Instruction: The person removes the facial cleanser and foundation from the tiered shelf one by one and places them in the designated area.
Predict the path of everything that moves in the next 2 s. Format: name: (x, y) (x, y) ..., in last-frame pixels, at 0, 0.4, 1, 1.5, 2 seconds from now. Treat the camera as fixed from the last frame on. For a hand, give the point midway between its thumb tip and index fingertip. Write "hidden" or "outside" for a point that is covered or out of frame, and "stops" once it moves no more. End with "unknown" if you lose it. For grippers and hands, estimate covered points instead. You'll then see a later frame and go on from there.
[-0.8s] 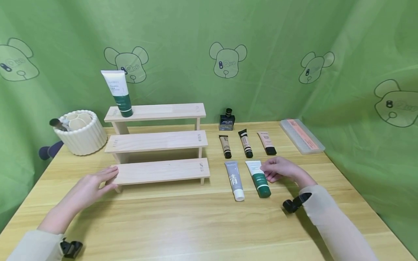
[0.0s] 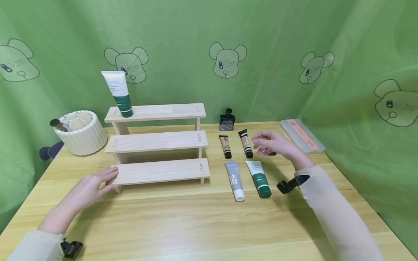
right hand: (263, 141) (236, 128) (191, 117) (160, 100) (140, 79)

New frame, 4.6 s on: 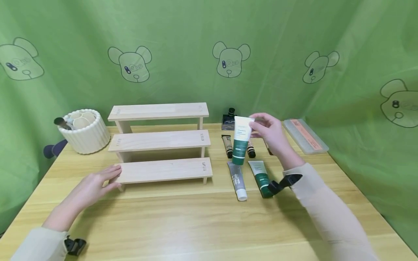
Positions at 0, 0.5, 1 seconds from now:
white and green cleanser tube: (242, 141) (270, 160) (283, 177)
right hand: (259, 121) (281, 141) (290, 157)

